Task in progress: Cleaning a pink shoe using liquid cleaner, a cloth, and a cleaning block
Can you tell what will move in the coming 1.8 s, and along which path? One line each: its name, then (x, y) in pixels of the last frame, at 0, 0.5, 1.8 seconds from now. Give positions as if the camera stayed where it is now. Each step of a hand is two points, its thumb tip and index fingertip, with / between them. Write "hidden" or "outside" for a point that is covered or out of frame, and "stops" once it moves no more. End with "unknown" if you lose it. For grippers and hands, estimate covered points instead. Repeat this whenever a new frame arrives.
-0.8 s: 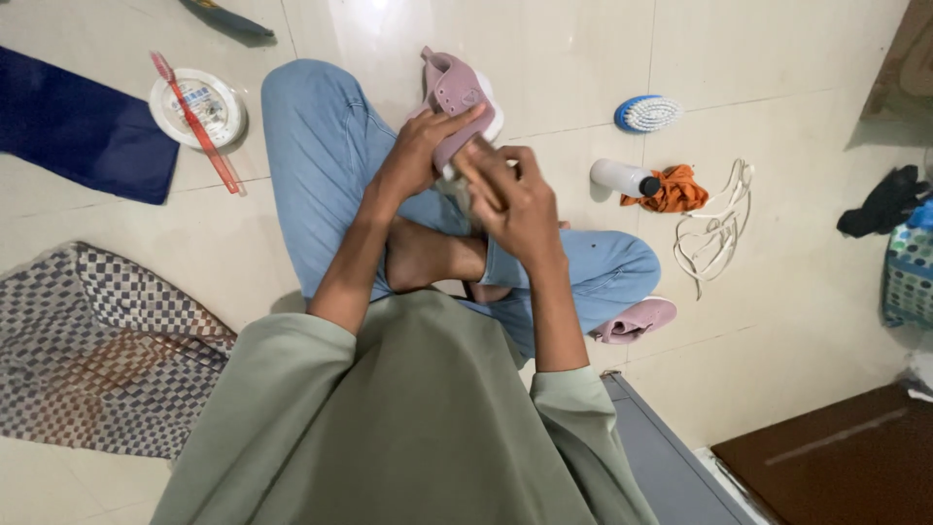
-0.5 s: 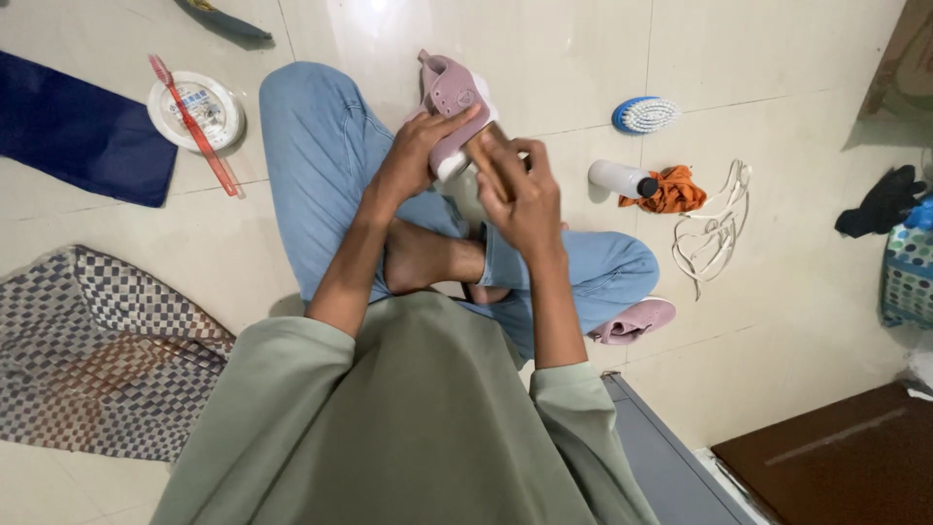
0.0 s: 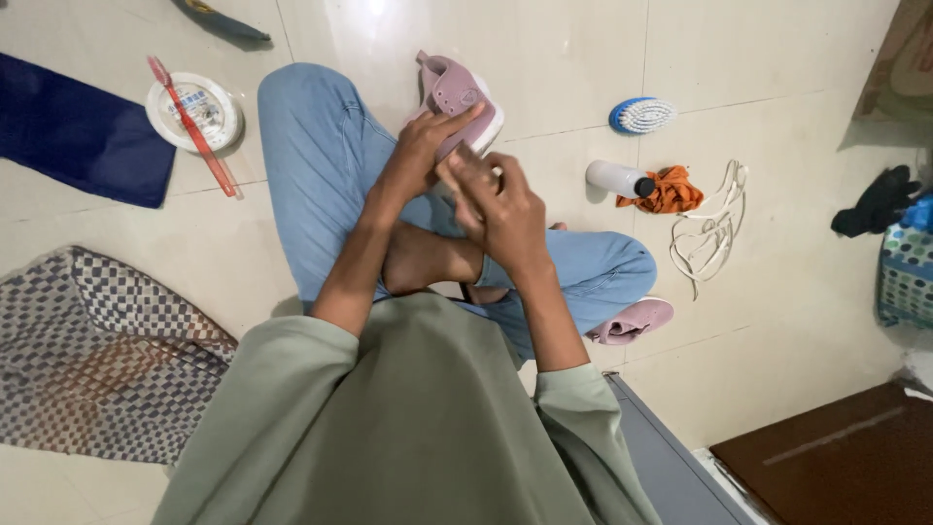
wooden cleaning block brush: (469, 182) (480, 163) (510, 143)
left hand: (458, 155)/(482, 104) (460, 162)/(485, 103) (464, 169)/(498, 119)
right hand: (459, 192)/(454, 165) (470, 172)/(470, 140) (498, 148)/(513, 115)

